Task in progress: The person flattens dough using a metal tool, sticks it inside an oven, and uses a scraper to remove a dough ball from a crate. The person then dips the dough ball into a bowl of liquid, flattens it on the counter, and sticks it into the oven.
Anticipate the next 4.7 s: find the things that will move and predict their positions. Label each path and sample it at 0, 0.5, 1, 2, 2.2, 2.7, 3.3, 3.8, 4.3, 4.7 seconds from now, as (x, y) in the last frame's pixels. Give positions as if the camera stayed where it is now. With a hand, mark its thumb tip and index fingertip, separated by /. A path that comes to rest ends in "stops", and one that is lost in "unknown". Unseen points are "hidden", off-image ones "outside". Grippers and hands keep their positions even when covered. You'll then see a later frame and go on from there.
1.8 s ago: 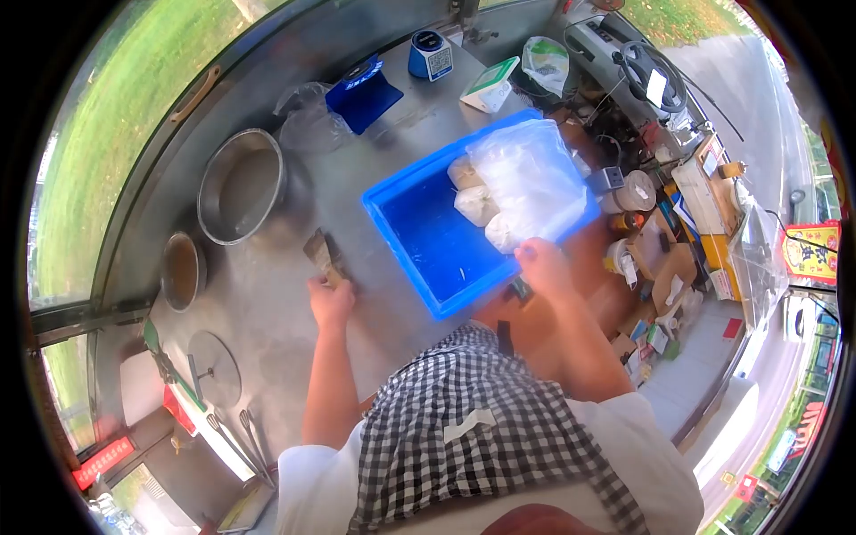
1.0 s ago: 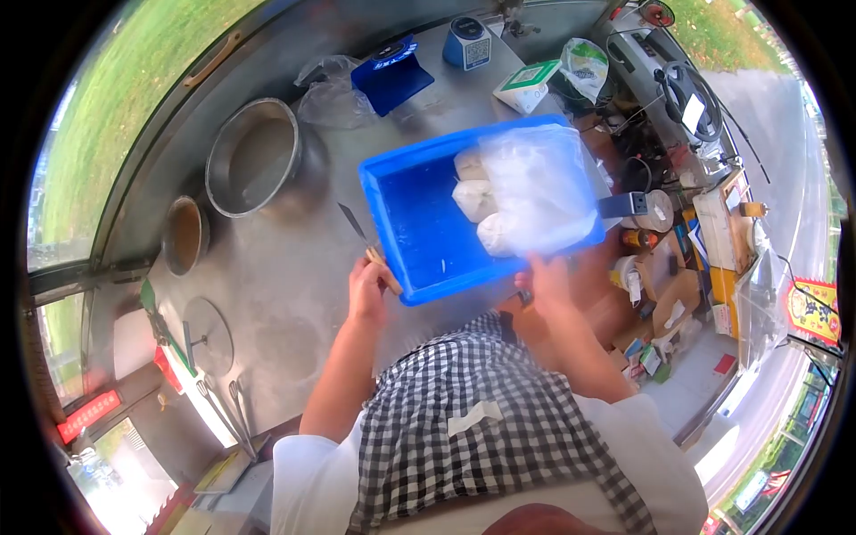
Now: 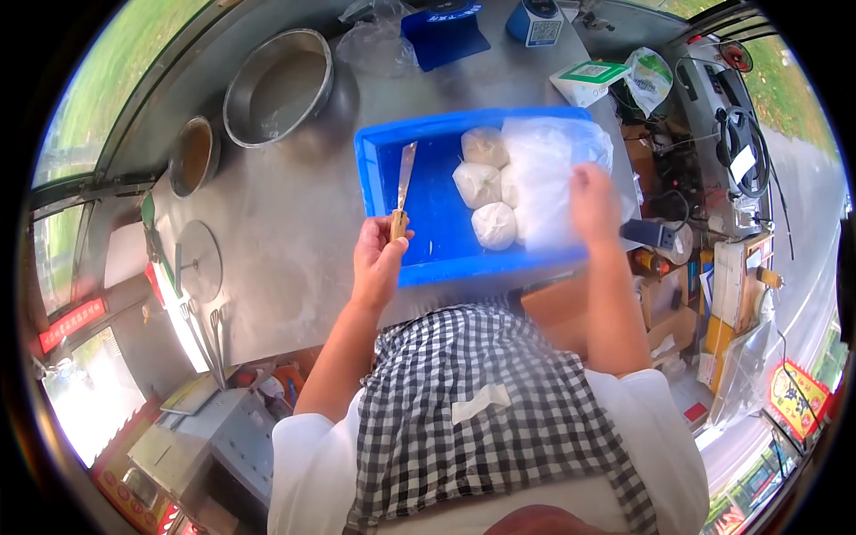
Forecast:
translucent plastic sheet: (555, 181) (553, 162) stops
wooden-handled metal scraper: (401, 203) (445, 183) (367, 136) (351, 101) (458, 135) (562, 210) (555, 207) (540, 208) (498, 196) (484, 207)
left hand: (398, 240)/(400, 222) (434, 223)/(452, 213) (362, 226)/(369, 216) (335, 222)/(334, 212) (407, 231)/(403, 214) (506, 260)/(502, 232) (567, 279)/(570, 240) (525, 268)/(516, 225) (511, 261)/(505, 210) (508, 257)/(499, 215)
right hand: (572, 180)/(576, 170) (483, 202)/(489, 184) (369, 155)/(374, 160) (371, 95)/(375, 93) (490, 148)/(488, 140) (582, 222)/(585, 212) (581, 218)/(582, 206) (564, 215)/(564, 204) (514, 202)/(512, 186) (496, 209)/(491, 195)

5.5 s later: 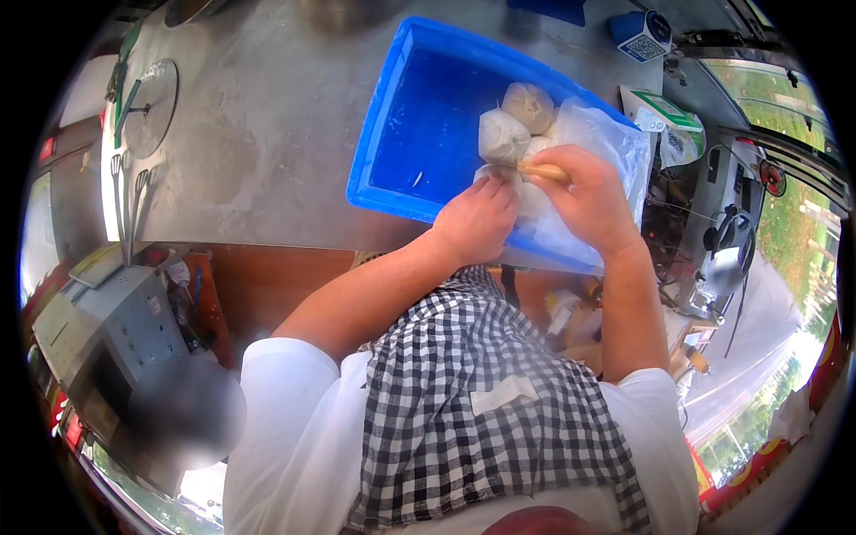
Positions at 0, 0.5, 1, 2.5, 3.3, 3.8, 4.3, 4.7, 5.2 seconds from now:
wooden-handled metal scraper: (522, 170) (518, 167) (520, 165) (562, 221) (556, 218) (556, 217) (556, 219) (556, 216) (526, 205)
white dough ball: (492, 182) (491, 182) (492, 184) (500, 183) (500, 183) (500, 183) (500, 177) (496, 181) (467, 176)
left hand: (499, 230)/(512, 194) (499, 230)/(512, 198) (497, 233)/(513, 202) (489, 236)/(519, 198) (490, 235)/(519, 199) (490, 236)/(521, 200) (493, 236)/(523, 199) (491, 243)/(514, 195) (492, 198)/(468, 154)
right hand: (540, 179)/(539, 162) (533, 177)/(531, 160) (529, 170)/(527, 157) (572, 222)/(584, 226) (562, 220)/(577, 224) (566, 216)/(575, 219) (574, 219)/(571, 221) (577, 215)/(573, 216) (545, 200)/(538, 201)

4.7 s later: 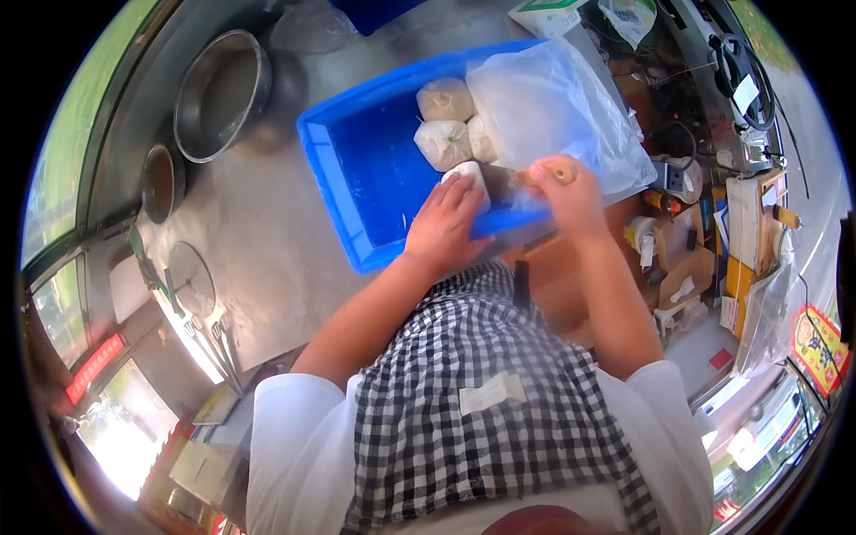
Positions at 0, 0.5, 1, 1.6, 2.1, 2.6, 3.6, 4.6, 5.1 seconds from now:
wooden-handled metal scraper: (522, 181) (485, 191) (429, 175) (343, 145) (345, 123) (334, 133) (296, 191) (288, 230) (255, 267)
white dough ball: (465, 181) (442, 193) (376, 192) (205, 125) (229, 102) (251, 98) (230, 271) (255, 304) (255, 300)
left hand: (487, 238)/(477, 187) (460, 202)/(425, 177) (325, 173)/(363, 160) (195, 111)/(204, 104) (235, 103)/(219, 103) (253, 107)/(242, 97) (225, 266)/(215, 263) (262, 299)/(239, 294) (254, 296)/(234, 288)
right hand: (538, 166)/(538, 169) (496, 176)/(495, 179) (455, 160)/(456, 153) (362, 123)/(371, 121) (362, 103)/(374, 102) (345, 112)/(357, 108) (290, 177)/(303, 167) (274, 224)/(282, 215) (237, 266)/(244, 257)

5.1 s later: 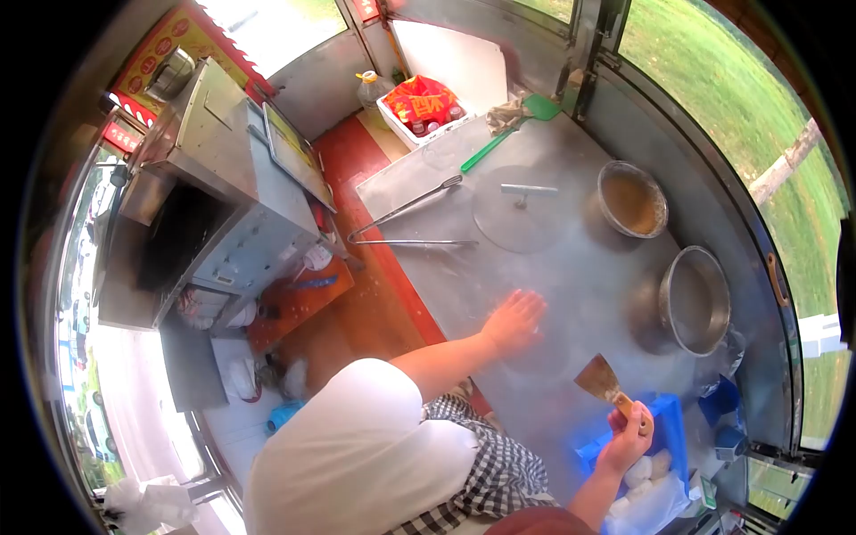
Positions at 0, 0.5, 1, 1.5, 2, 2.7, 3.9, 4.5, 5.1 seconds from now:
wooden-handled metal scraper: (611, 391) (616, 377) (597, 367) stops
white dough ball: (532, 333) (537, 334) (531, 333) (510, 325) (520, 313) (522, 326) stops
left hand: (539, 335)/(543, 304) (538, 349)/(553, 315) (529, 356)/(547, 329) (492, 297)/(501, 273) unknown
right hand: (640, 407)/(637, 403) (636, 393)/(637, 388) (575, 394)/(595, 377) (504, 323)/(525, 298) (495, 304)/(509, 291) (632, 214)/(620, 211) (560, 314)/(546, 315) (564, 324)/(551, 322) (594, 356)/(581, 350)

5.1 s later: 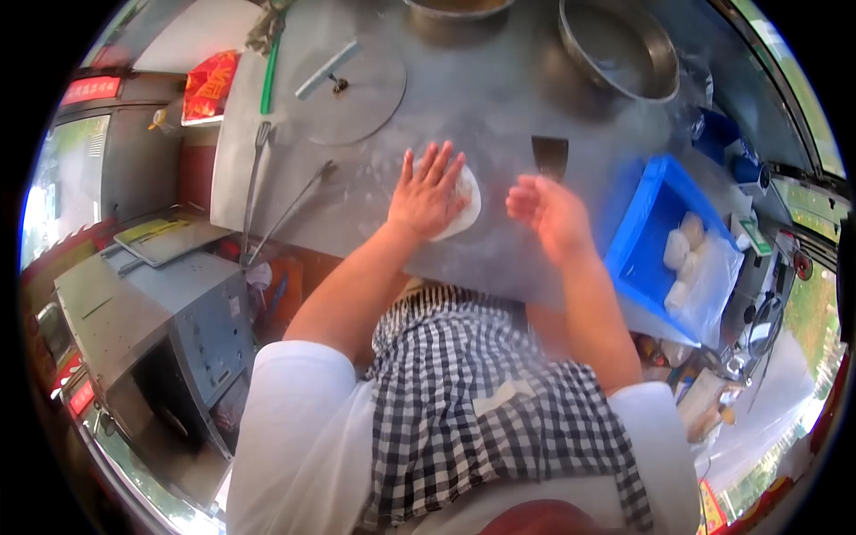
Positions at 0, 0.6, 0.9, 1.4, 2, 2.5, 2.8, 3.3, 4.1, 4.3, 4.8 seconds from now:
left hand: (465, 198)/(460, 155) (477, 258)/(486, 214) (432, 229)/(431, 191) (415, 278)/(420, 254) (364, 266)/(362, 247) (378, 257)/(378, 236) (444, 254)/(449, 216) (481, 261)/(490, 212) (389, 202)/(382, 165) (384, 206)/(381, 173) (381, 199)/(381, 172)
right hand: (540, 179)/(521, 181) (520, 169)/(499, 174) (471, 163)/(456, 169) (423, 226)/(425, 185) (392, 236)/(403, 187) (406, 259)/(419, 213) (457, 249)/(467, 213) (517, 203)/(525, 177) (454, 184)/(441, 189) (449, 179)/(443, 181) (608, 48)/(615, 48)

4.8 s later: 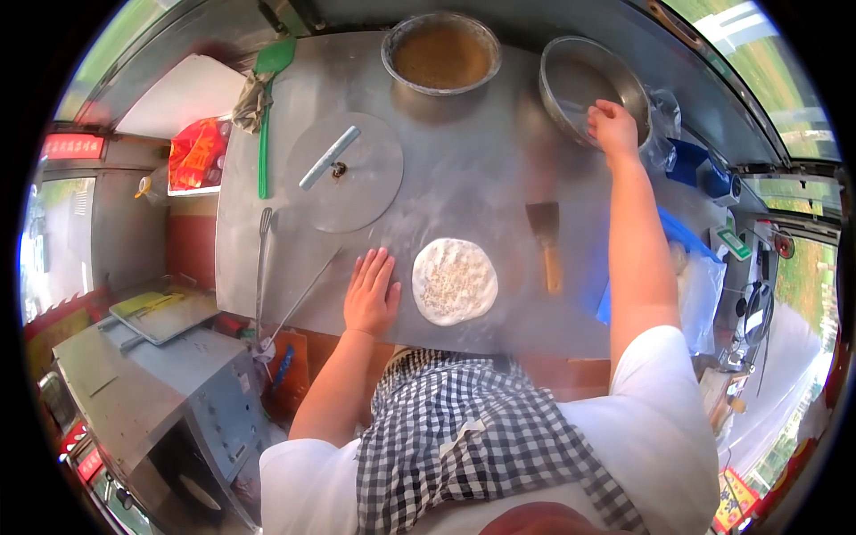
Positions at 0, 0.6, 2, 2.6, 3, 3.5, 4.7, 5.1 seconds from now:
wooden-handled metal scraper: (548, 243) (548, 243) (588, 254) stops
round metal press with T-handle: (342, 171) (342, 171) (346, 173) (440, 267) (450, 289) (449, 283) (453, 273) (451, 271)
left hand: (394, 283)/(391, 258) (394, 283)/(390, 257) (332, 173)/(318, 167) (431, 276)/(421, 264) (431, 302)/(427, 289) (446, 279)/(431, 239) (445, 278)/(431, 238) (448, 270)/(433, 229)
right hand: (587, 108)/(593, 104) (559, 129)/(555, 126) (567, 278)/(583, 259) (544, 279)/(557, 258) (503, 290)/(511, 265) (467, 281)/(476, 248) (459, 271)/(475, 238) (462, 267)/(476, 231)

